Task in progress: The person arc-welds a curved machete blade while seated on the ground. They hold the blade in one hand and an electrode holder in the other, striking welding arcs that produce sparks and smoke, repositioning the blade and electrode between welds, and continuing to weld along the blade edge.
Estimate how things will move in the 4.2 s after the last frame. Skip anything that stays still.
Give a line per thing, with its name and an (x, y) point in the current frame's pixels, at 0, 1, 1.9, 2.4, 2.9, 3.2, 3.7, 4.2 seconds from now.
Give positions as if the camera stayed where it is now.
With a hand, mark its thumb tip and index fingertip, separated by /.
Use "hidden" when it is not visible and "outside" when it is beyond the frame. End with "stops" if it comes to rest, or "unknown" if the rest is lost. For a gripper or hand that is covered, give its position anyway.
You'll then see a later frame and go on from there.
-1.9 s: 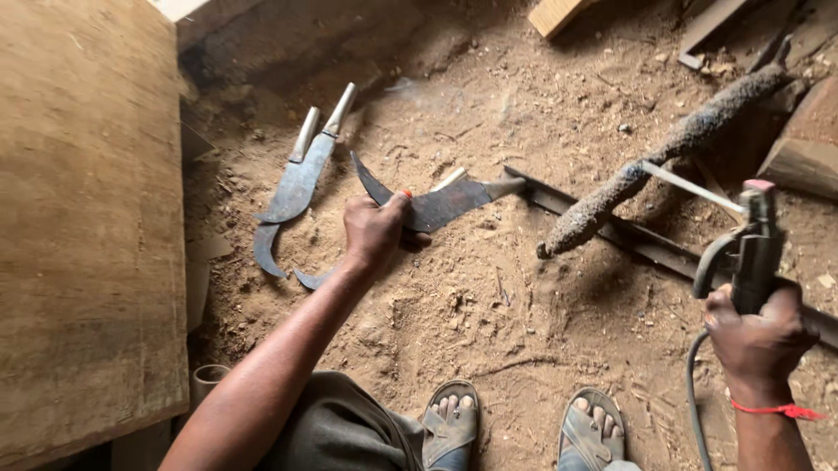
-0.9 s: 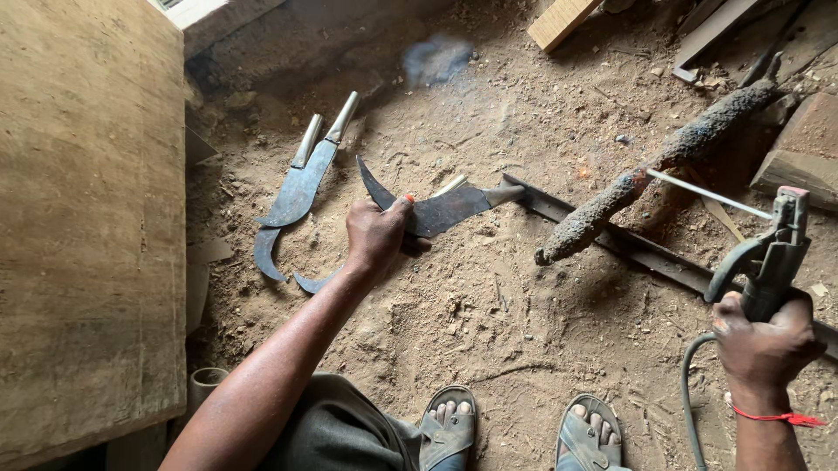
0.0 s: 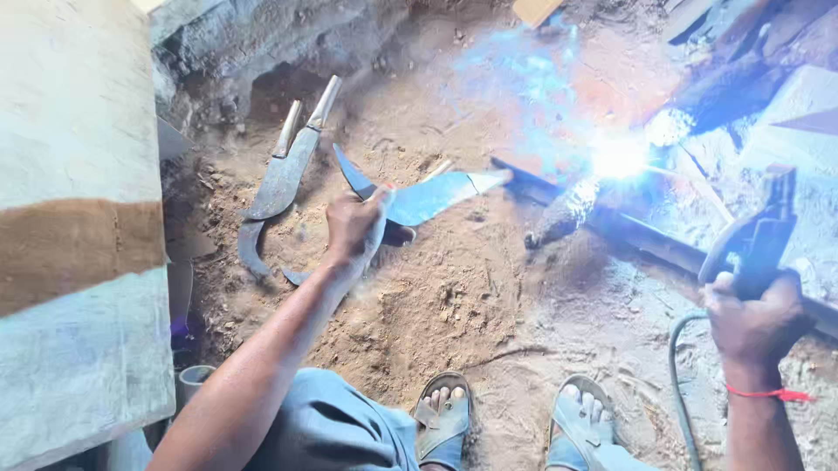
dark curved machete blade: (416, 203) (398, 205) stops
electrode holder with welding rod: (762, 246) (735, 241) (624, 266) (601, 258) (589, 262) (589, 260) (587, 261) (583, 262)
left hand: (388, 186)/(393, 201) (371, 186)/(372, 203) (372, 176)/(378, 194) (374, 177)/(380, 196) (372, 178)/(380, 191) (372, 174)/(383, 180) (373, 173)/(382, 187) (372, 175)/(378, 190)
right hand: (735, 268)/(733, 278) (707, 278)/(724, 279) (609, 302)/(628, 299) (591, 291)/(610, 289) (586, 292)/(603, 288) (582, 290)/(600, 281) stops

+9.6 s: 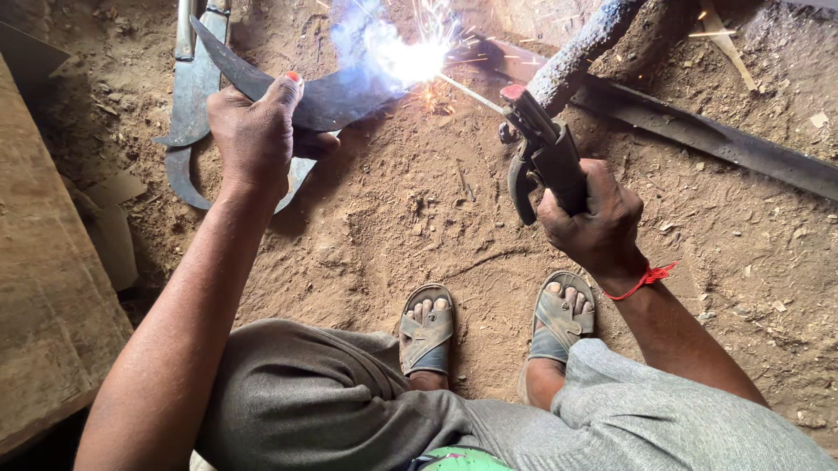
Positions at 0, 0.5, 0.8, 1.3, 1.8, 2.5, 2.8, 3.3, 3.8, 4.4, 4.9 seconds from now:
dark curved machete blade: (333, 99) (332, 99) (330, 99) (331, 98) (332, 99) (332, 97) (332, 97) (332, 96) (335, 97) (380, 97) (339, 103)
electrode holder with welding rod: (551, 156) (549, 155) (545, 157) (544, 159) (543, 158) (543, 158) (542, 158) (542, 158) (547, 160) (609, 122) (619, 122)
left hand: (293, 70)/(307, 91) (294, 72)/(306, 86) (292, 75)/(301, 82) (289, 73)/(300, 86) (289, 72)/(305, 84) (289, 72)/(305, 88) (290, 71)/(305, 88) (288, 69)/(304, 88) (292, 73)/(304, 101) (349, 82)/(352, 112) (306, 116)/(295, 124)
right hand: (553, 187)/(568, 172) (551, 187)/(565, 173) (549, 189)/(564, 174) (547, 190)/(561, 173) (548, 189)/(560, 173) (546, 189)/(561, 172) (547, 188)/(561, 172) (544, 189)/(557, 172) (552, 185)/(562, 172) (583, 166)/(602, 151) (590, 178)/(605, 171)

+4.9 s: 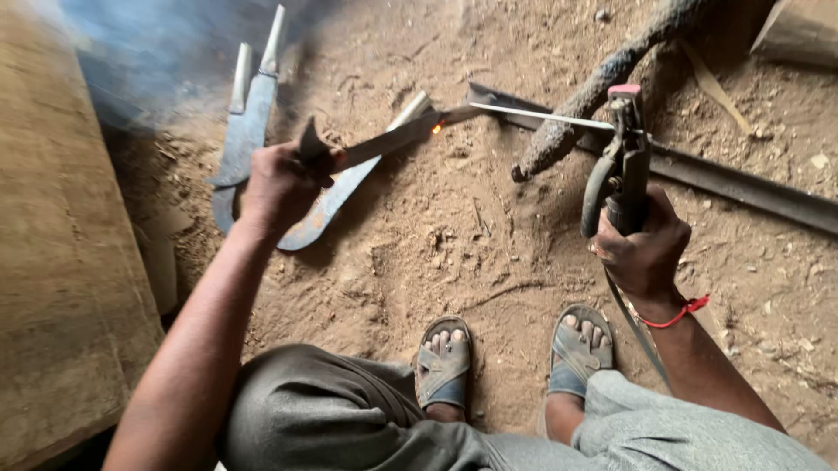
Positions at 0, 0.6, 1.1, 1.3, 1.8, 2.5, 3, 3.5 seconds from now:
dark curved machete blade: (367, 148) (358, 155) (352, 156) stops
electrode holder with welding rod: (625, 164) (587, 160) (577, 160) (572, 159) (574, 160) (563, 164) stops
left hand: (337, 159)/(327, 166) (311, 172)/(308, 165) (308, 172)/(306, 166) (309, 173)/(306, 167) (309, 172)/(304, 166) (306, 173)/(303, 168) stops
right hand: (600, 214)/(614, 208) (556, 208)/(585, 204) (552, 202)/(574, 199) (552, 204)/(570, 197) (558, 206)/(573, 199) (550, 207)/(565, 197) (551, 214)/(560, 193) (552, 212)/(557, 191)

